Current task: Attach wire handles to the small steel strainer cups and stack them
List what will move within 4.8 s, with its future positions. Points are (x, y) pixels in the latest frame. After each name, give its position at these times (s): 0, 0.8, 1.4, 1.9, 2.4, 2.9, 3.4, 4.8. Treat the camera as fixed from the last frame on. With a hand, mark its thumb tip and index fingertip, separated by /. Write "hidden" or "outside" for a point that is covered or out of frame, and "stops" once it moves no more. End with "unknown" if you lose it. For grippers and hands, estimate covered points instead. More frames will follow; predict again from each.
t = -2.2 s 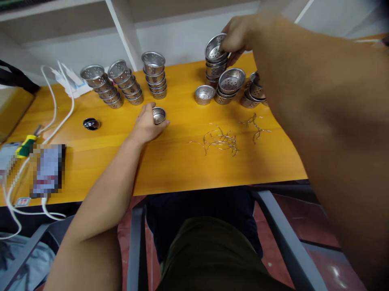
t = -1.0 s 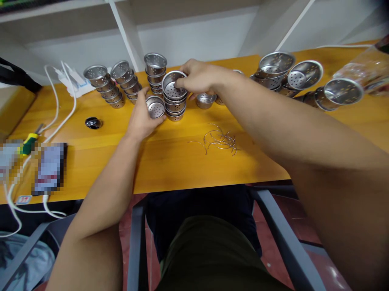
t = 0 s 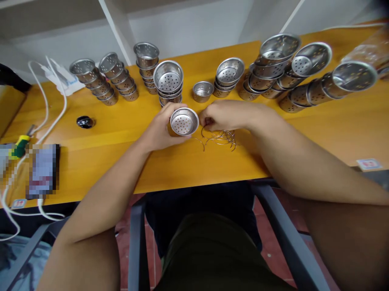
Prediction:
small steel strainer cup: (184, 122) (180, 123) (176, 121) stops
small steel strainer cup: (202, 92) (202, 92) (202, 92) (203, 94) (205, 91) (203, 97) (206, 97) (228, 85)
short stack of steel strainer cups: (227, 78) (227, 78) (234, 72) (251, 61) stops
left hand: (189, 137)/(188, 110) (185, 136)/(181, 114) (180, 134)/(176, 112) (177, 133)/(180, 108) (180, 132)/(176, 108) (178, 132)/(176, 106) (178, 132)/(176, 106) (177, 132)/(175, 109)
right hand: (209, 127)/(207, 130) (209, 132)/(208, 131) (216, 101)/(212, 103) (208, 101)/(202, 96) (211, 104)/(202, 104) (205, 109)/(200, 111) (209, 105)/(204, 107) (220, 120)/(218, 123)

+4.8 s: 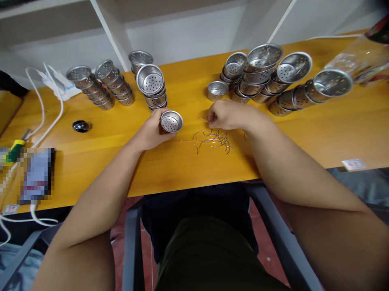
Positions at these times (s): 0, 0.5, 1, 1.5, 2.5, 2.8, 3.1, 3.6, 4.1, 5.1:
small steel strainer cup: (171, 123) (174, 120) (175, 119) (171, 118) (179, 120) (178, 122) (172, 120) (173, 120) (169, 116) (211, 83)
thin wire handle: hidden (205, 123) (196, 94) (181, 105) (184, 109) (181, 113) (180, 122) (180, 124) (177, 117) hidden
left hand: (172, 135)/(170, 113) (178, 134)/(172, 111) (178, 137)/(173, 110) (171, 132)/(169, 108) (188, 139)/(179, 109) (193, 136)/(181, 113) (184, 130)/(178, 116) (186, 135)/(177, 111) (180, 132)/(171, 106) (179, 133)/(177, 116)
right hand: (214, 123)/(213, 126) (206, 122)/(208, 123) (189, 100)/(197, 100) (177, 105)/(180, 106) (182, 110)/(178, 109) (178, 113)/(176, 114) (181, 129)/(183, 122) (177, 133)/(184, 124) (180, 123)/(179, 121) (207, 89)/(207, 94)

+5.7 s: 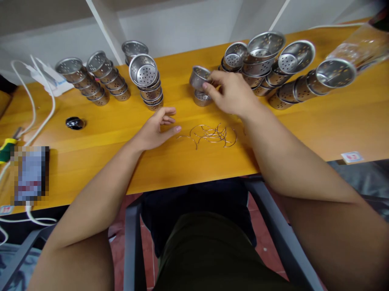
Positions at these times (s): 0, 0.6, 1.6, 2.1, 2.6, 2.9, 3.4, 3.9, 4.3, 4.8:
small steel strainer cup: (200, 78) (207, 84) (215, 77) stops
small steel strainer cup: (202, 97) (204, 97) hidden hidden (213, 89) stops
tall stack of steel strainer cups: (146, 80) (146, 80) (147, 86) (146, 91) (146, 96) (144, 91) (158, 96) (175, 106) (180, 102) (179, 100)
left hand: (177, 131)/(176, 114) (178, 130)/(176, 114) (155, 94)/(143, 77) (151, 96)/(129, 75) (121, 91)/(112, 71) (146, 98)/(130, 75) (169, 118)/(153, 90) (180, 125)/(171, 99) (182, 126)/(173, 99) (183, 127)/(177, 100)
right hand: (197, 88)/(203, 91) (200, 95)/(208, 97) (183, 107)/(184, 100) (185, 108)/(183, 102) (185, 109)/(183, 104) (184, 110)/(182, 106) (172, 115)/(176, 68) (173, 95)/(183, 54) (173, 114)/(172, 67) (171, 110)/(165, 62)

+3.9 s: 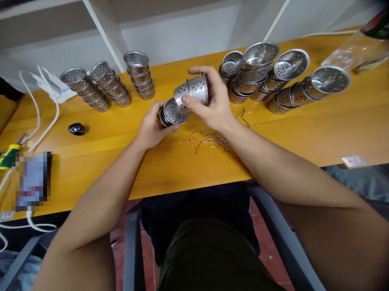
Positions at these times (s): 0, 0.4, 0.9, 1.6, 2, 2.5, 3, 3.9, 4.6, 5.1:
tall stack of steel strainer cups: (174, 112) (180, 108) (179, 106) (174, 106) (171, 103) (163, 94) (164, 96) (171, 95) stops
left hand: (180, 130)/(171, 105) (181, 131)/(173, 106) (183, 132)/(177, 106) (182, 133)/(178, 108) (179, 128)/(169, 107) (166, 119)/(158, 104) (163, 114)/(145, 88) (165, 114)/(156, 88) (170, 115)/(163, 99) (170, 115)/(160, 98)
right hand: (173, 102)/(182, 63) (173, 120)/(171, 75) (171, 116)/(165, 71) (171, 126)/(154, 91) (170, 118)/(161, 101) (167, 132)/(155, 114) (177, 105)/(178, 102) (171, 115)/(173, 91) (176, 116)/(173, 92) (176, 110)/(172, 92)

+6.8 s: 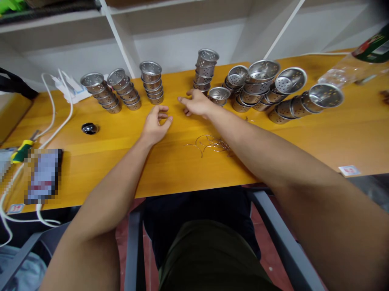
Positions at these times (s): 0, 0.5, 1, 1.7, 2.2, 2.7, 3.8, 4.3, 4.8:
small steel strainer cup: (150, 70) (149, 72) (172, 107) (189, 109) (203, 111) (201, 118) (200, 121) stops
small steel strainer cup: hidden hidden hidden (151, 105) (174, 118) (136, 113) hidden hidden hidden
small steel strainer cup: hidden hidden hidden (156, 116) (158, 115) (159, 115) (150, 107) (163, 110) (163, 109)
left hand: (170, 119)/(167, 110) (160, 117)/(142, 101) unknown
right hand: (174, 98)/(181, 93) (140, 93)/(151, 75) (159, 126)/(163, 97) (177, 123)/(183, 105) (197, 125)/(195, 103) (193, 132)/(193, 110) (187, 127)/(185, 111) (197, 146)/(196, 148) (192, 147)/(190, 148)

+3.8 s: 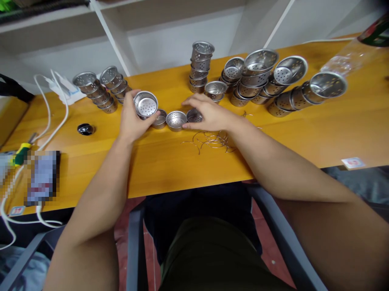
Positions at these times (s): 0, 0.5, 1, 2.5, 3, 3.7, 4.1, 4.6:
small steel strainer cup: (146, 105) (159, 108) (158, 107) (170, 114) (175, 118) (166, 115) stops
thin wire handle: (188, 142) (188, 142) (184, 146) (182, 104) (182, 106) (175, 118) (174, 120) (173, 122)
left hand: (161, 116)/(143, 94) (172, 125)/(153, 95) (171, 126)/(148, 95) (176, 134)/(167, 105) (183, 138)/(173, 109) (178, 133)/(169, 105) (177, 137)/(167, 103) (179, 136)/(168, 102)
right hand: (184, 125)/(181, 108) (195, 144)/(194, 146) (189, 145)/(187, 146) (173, 107)/(179, 107) (174, 108)/(177, 109) (172, 120)/(174, 119) (174, 127)/(176, 123) (172, 128)/(177, 123)

